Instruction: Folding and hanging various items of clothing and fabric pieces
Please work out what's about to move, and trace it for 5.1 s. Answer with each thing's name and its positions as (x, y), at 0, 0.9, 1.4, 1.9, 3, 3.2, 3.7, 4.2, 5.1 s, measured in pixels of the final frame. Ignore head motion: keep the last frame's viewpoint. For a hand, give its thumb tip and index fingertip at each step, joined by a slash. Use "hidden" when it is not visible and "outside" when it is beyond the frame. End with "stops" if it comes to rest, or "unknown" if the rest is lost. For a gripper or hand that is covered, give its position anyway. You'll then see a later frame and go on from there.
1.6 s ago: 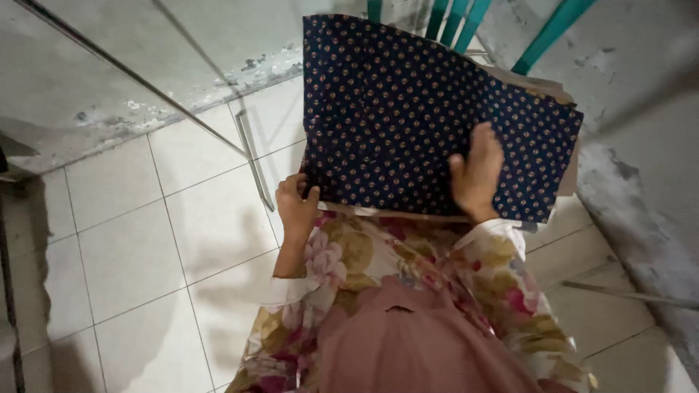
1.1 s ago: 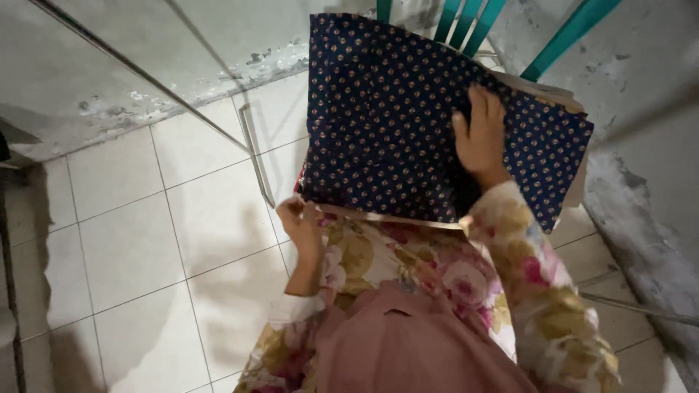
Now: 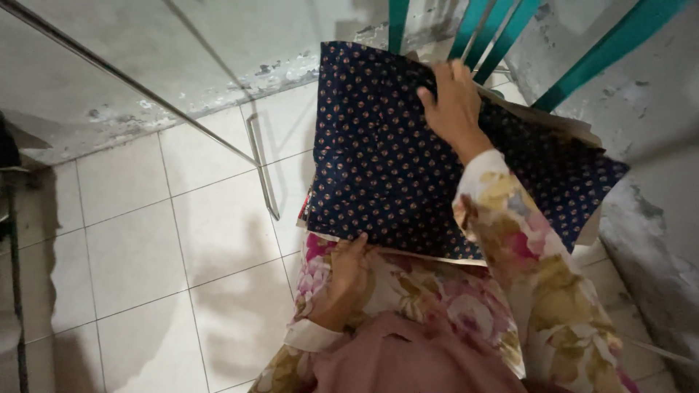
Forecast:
navy patterned garment: (437, 164) (448, 190) (518, 223) (517, 174) (463, 203) (472, 205) (458, 210) (457, 206) (452, 205)
left hand: (361, 239)/(360, 241) (361, 245)/(364, 233) (384, 228)/(388, 213) (322, 99)/(280, 78) (398, 155)/(386, 144) (427, 148)/(428, 122) (436, 148)/(433, 122) (413, 129)/(398, 102) (424, 230)/(416, 204)
right hand: (417, 84)/(433, 67) (468, 218)/(447, 214) (678, 206)/(658, 190) outside (559, 205)/(567, 205) (561, 174)/(600, 168) (514, 143)/(529, 127) (512, 172)/(535, 154) (462, 169)/(467, 160)

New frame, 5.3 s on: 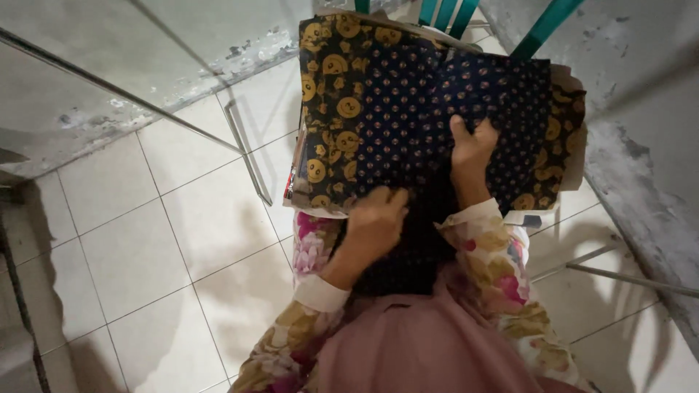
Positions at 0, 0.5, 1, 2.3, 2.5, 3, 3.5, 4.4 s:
navy patterned garment: (428, 158) (446, 156) (450, 153) (444, 156) (443, 159) (449, 165) (456, 166) (436, 158)
left hand: (403, 210)/(401, 197) (431, 156)/(434, 142) (436, 124)/(434, 98) (430, 86)/(437, 80) (431, 87)/(434, 80) (436, 84)/(434, 84) (439, 116)/(450, 92) (429, 156)/(430, 137)
right hand: (456, 119)/(461, 108) (480, 112)/(479, 110) (494, 103)/(492, 107) (485, 112)/(482, 112) (486, 114)/(483, 105) (522, 117)/(518, 125) (541, 118)/(539, 118) (465, 99)/(465, 63)

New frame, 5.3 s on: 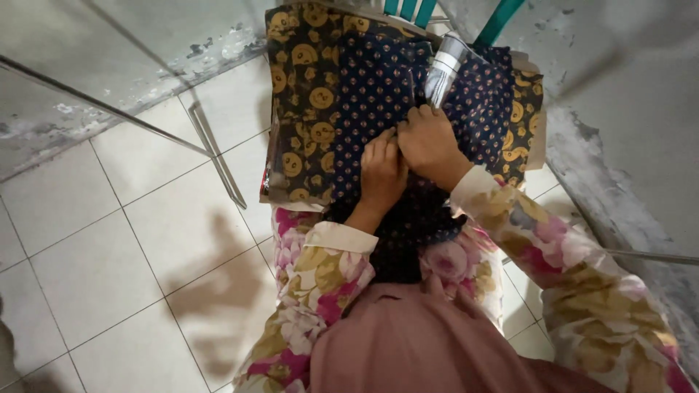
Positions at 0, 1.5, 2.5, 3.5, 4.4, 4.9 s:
navy patterned garment: (421, 147) (412, 145) (423, 143) (421, 146) (412, 162) (424, 147)
left hand: (405, 156)/(399, 141) (403, 151)/(401, 142) (406, 150)/(405, 141) (392, 131)/(390, 117) (396, 102)/(405, 83) (409, 159)/(408, 143)
right hand: (407, 124)/(408, 132) (410, 137)/(411, 136) (405, 65)/(407, 63) (407, 72)/(412, 70) (395, 138)/(402, 141) (403, 76)/(409, 71)

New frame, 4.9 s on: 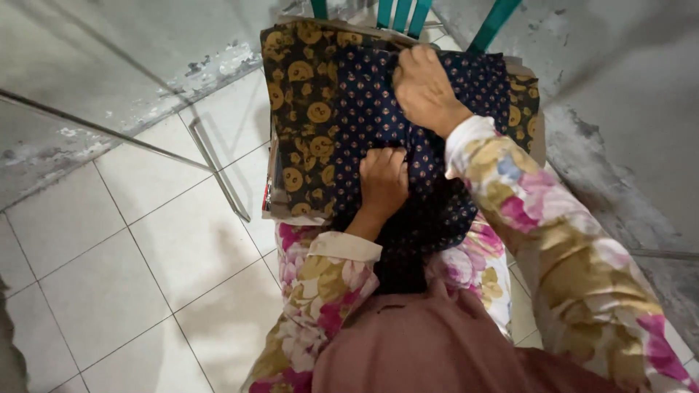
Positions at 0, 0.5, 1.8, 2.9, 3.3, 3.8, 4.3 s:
navy patterned garment: (421, 153) (418, 153) (425, 148) (414, 159) (410, 154) (409, 169) (407, 175)
left hand: (406, 165)/(405, 150) (401, 165)/(403, 151) (367, 56)/(360, 60) (344, 93)/(331, 87) (350, 89)/(330, 81) (342, 107)/(327, 105) (343, 121)/(317, 94)
right hand: (396, 84)/(402, 80) (439, 80)/(440, 51) (372, 113)/(378, 84) (494, 115)/(521, 108) (495, 120)/(500, 121) (492, 153)/(491, 157) (482, 143)/(506, 139)

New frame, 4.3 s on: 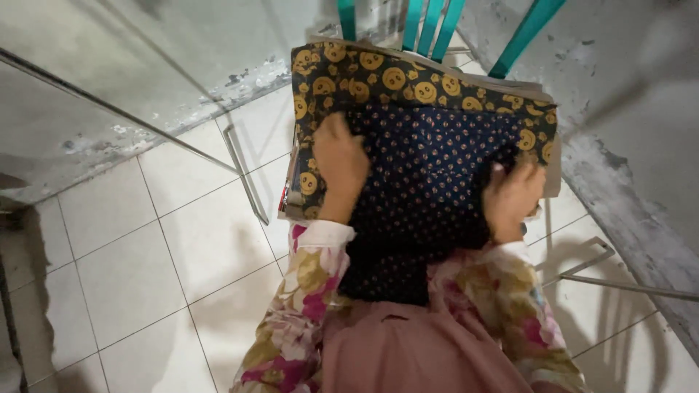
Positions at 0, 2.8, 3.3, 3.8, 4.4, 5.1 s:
navy patterned garment: (417, 191) (400, 191) (419, 194) (410, 190) (403, 190) (396, 191)
right hand: (495, 165)/(518, 163) (450, 148)/(462, 123) (456, 147)/(469, 121) (450, 134)/(456, 119) (389, 100)/(388, 97) (384, 94)/(385, 87)

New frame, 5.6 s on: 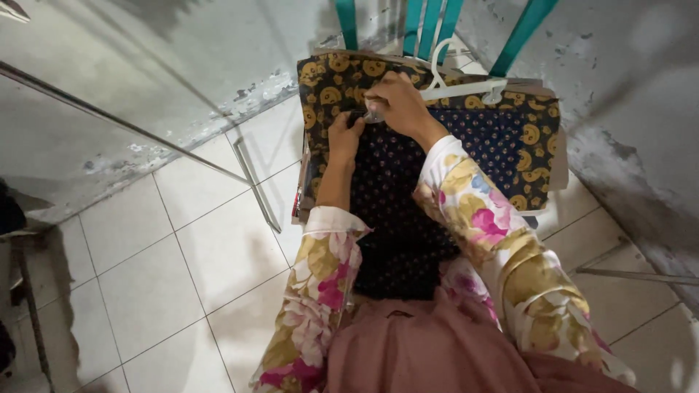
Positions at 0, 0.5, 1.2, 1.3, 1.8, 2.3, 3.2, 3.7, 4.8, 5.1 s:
navy patterned garment: (406, 196) (400, 198) (400, 200) (399, 200) (397, 202) (397, 201) (415, 192) (436, 192) (468, 192) (470, 192)
white plastic clip hanger: (439, 92) (449, 96) (452, 94) (451, 92) (446, 103) (444, 109) (436, 101) (447, 101) (457, 99) (451, 98)
left hand: (361, 122)/(358, 114) (363, 123)/(361, 117) (367, 130)/(362, 121) (367, 130)/(362, 121) (365, 128)/(362, 121) (363, 125)/(363, 119) (360, 116)/(358, 110) (458, 103)/(468, 83) (559, 95)/(537, 105) (553, 95)/(541, 96)
right hand: (372, 105)/(367, 98) (377, 98)/(378, 94) (377, 89)/(383, 87) (374, 94)/(379, 92) (373, 102)/(375, 100) (370, 106)/(375, 108) (491, 95)/(493, 85) (519, 118)/(524, 115) (555, 133)/(561, 120) (547, 140)/(556, 123)

